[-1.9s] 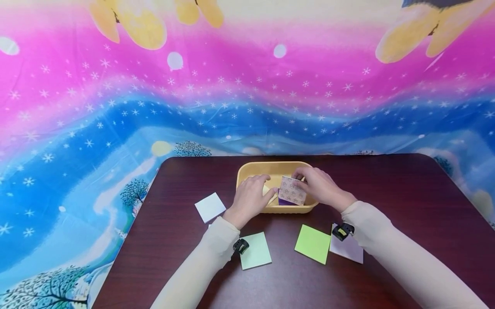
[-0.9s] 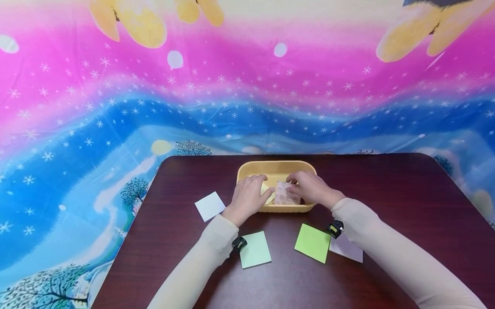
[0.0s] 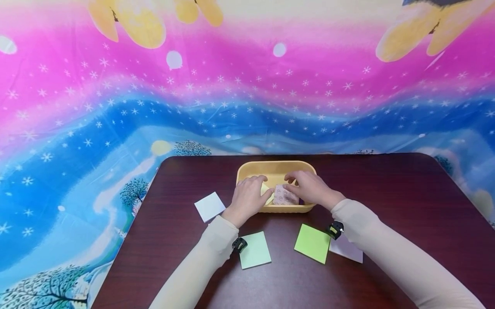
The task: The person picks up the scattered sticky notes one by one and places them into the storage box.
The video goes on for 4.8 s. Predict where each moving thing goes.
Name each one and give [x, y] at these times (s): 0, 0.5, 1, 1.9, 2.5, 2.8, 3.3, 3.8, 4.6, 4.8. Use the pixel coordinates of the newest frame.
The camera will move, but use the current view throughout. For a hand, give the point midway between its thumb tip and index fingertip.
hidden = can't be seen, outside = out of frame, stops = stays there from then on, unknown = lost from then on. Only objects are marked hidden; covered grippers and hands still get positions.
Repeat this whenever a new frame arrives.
left hand: [273, 185] [272, 185] [273, 184] [273, 187] [270, 189] [269, 192] [268, 194] [267, 198] [261, 199] [259, 200]
right hand: [287, 184] [284, 183] [283, 183] [280, 189] [280, 194] [279, 196] [278, 201] [276, 207] [267, 216] [264, 218]

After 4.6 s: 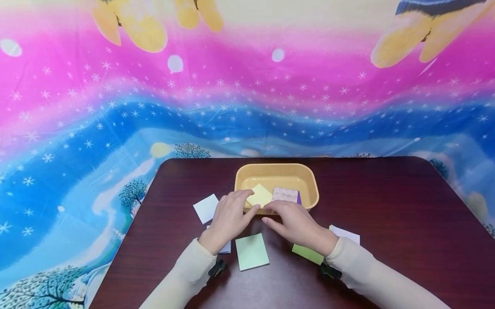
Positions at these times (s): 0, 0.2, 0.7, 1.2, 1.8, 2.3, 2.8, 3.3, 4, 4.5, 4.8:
left hand: [259, 200] [258, 201] [254, 202] [248, 203] [241, 204] [234, 205] [226, 204] [218, 201] [209, 205] [208, 209] [208, 209]
right hand: [265, 217] [263, 219] [259, 220] [257, 223] [254, 225] [249, 228] [246, 229] [243, 228] [238, 232] stops

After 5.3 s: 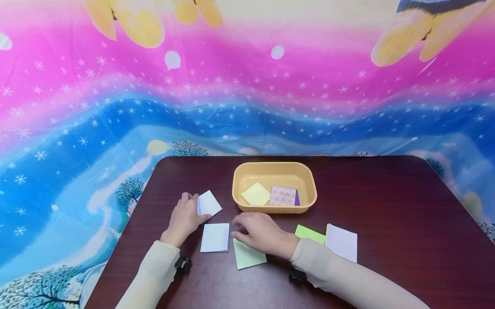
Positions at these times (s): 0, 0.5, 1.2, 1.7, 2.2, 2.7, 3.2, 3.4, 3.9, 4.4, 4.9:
pale lavender-white sticky note pad: [207, 205] [209, 205] [207, 207] [206, 204] [205, 202] [206, 200] [211, 196] [213, 195] [217, 192] [222, 189] [228, 188]
left hand: [205, 207] [205, 206] [199, 201] [200, 199] [200, 197] [201, 195] [204, 193] [205, 191] [207, 190] [211, 186] [218, 184]
right hand: [234, 231] [231, 231] [230, 228] [227, 227] [224, 227] [224, 225] [225, 223] [226, 221] [229, 217] [232, 213] [238, 210]

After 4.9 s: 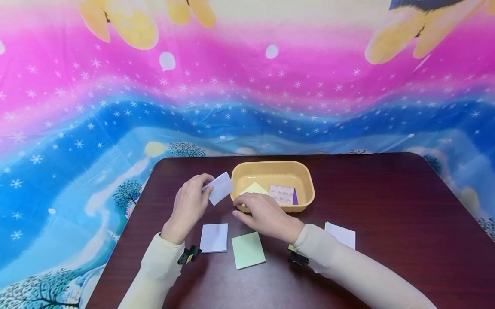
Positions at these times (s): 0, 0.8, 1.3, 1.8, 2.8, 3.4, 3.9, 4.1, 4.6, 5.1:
pale lavender-white sticky note pad: [220, 189] [229, 187] [235, 186] [239, 183] [248, 185] [251, 186] [254, 186] stops
left hand: [215, 184] [225, 183] [231, 182] [235, 179] [245, 181] [249, 181] [252, 180] [252, 180] [254, 179] [256, 185]
right hand: [235, 210] [244, 205] [249, 202] [252, 199] [259, 196] [261, 195] stops

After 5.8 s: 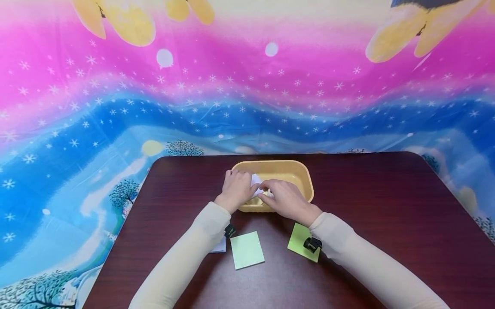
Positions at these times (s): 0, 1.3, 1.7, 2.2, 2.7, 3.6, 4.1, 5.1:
left hand: [258, 183] [260, 181] [262, 182] [265, 183] [268, 186] [277, 192] [280, 195] [290, 200]
right hand: [262, 193] [266, 192] [270, 190] [272, 190] [275, 191] [285, 194] [292, 196] [309, 192]

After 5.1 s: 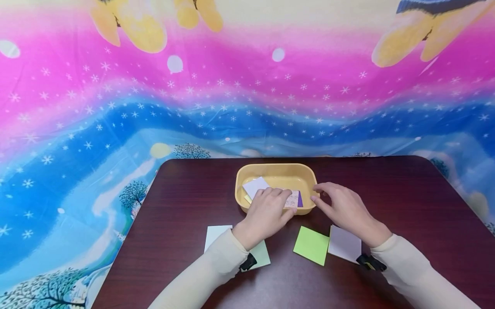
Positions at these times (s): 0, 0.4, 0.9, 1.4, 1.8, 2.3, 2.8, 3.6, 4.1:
left hand: [296, 202] [302, 207] [306, 212] [311, 217] [316, 221] [322, 232] [323, 239] stops
right hand: [315, 195] [322, 199] [332, 203] [338, 211] [339, 217] [341, 223] [340, 229] [340, 239] [341, 239]

